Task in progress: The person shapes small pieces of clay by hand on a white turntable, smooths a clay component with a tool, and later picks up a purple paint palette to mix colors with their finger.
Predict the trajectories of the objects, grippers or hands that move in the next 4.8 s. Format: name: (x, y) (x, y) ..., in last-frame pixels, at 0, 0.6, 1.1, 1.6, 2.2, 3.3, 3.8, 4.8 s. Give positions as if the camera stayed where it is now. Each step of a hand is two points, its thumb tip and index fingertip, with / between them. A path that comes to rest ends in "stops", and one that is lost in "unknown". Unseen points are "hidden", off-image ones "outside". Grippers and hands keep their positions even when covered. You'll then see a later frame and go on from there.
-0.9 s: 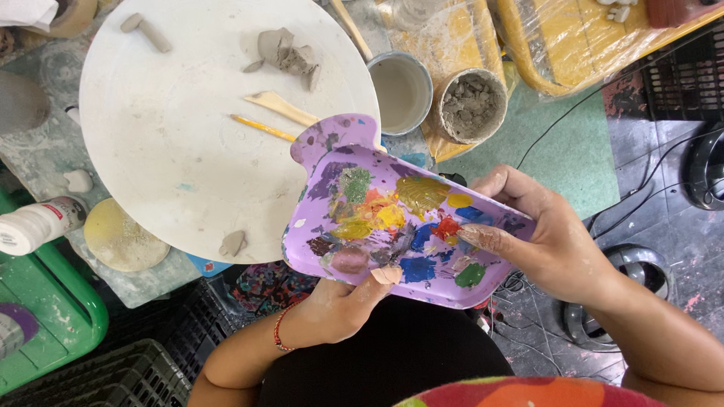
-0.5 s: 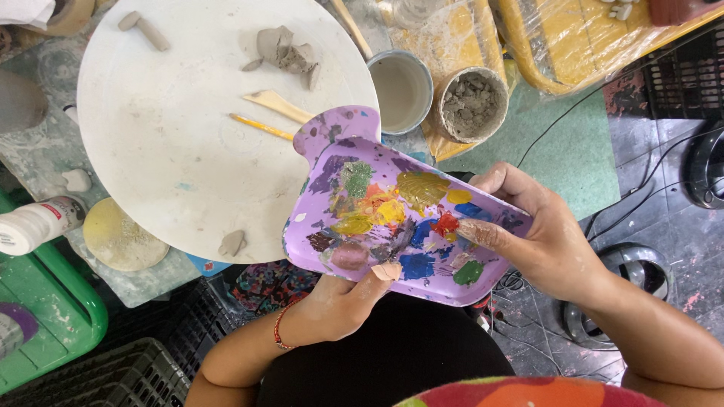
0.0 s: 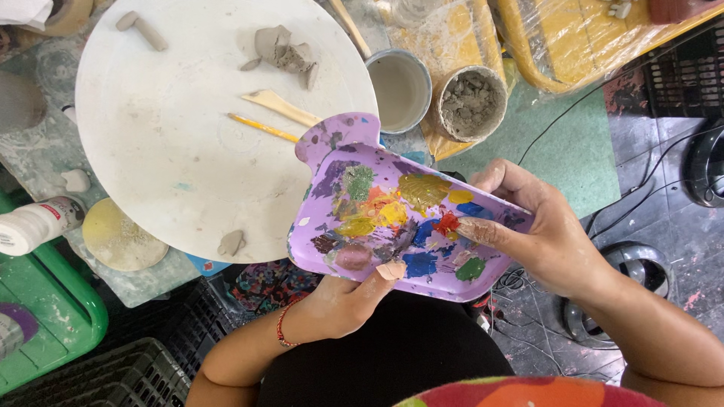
purple paint palette: (404, 217) (404, 216) (403, 217) (402, 221) (405, 227) (406, 225) (401, 211) (392, 202)
left hand: (397, 272)/(399, 275) (400, 270)/(410, 261) (394, 267)/(402, 271) (393, 276)/(405, 262) (402, 278)/(414, 263) (401, 275)/(409, 266) (405, 263)/(417, 246) (393, 250)/(386, 265)
right hand: (466, 227)/(472, 208) (462, 225)/(471, 208) (471, 230)/(471, 214) (471, 227)/(477, 220) (462, 230)/(479, 220) (476, 229)/(481, 210) (434, 223)/(467, 200) (439, 221)/(453, 207)

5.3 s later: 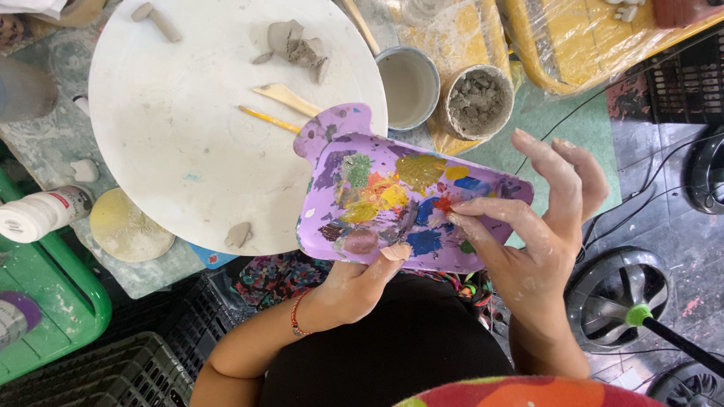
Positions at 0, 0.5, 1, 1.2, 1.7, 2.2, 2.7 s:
left hand: (403, 249)/(397, 262) (404, 252)/(400, 259) (407, 251)/(415, 247) (407, 250)/(415, 250) (412, 250)/(417, 251) (411, 250)/(422, 240) (415, 254)/(423, 250)
right hand: (445, 221)/(464, 206) (466, 211)/(483, 205) (450, 220)/(464, 202) (452, 217)/(461, 199) (458, 209)/(464, 197) (453, 214)/(463, 196) (471, 205)/(482, 195)

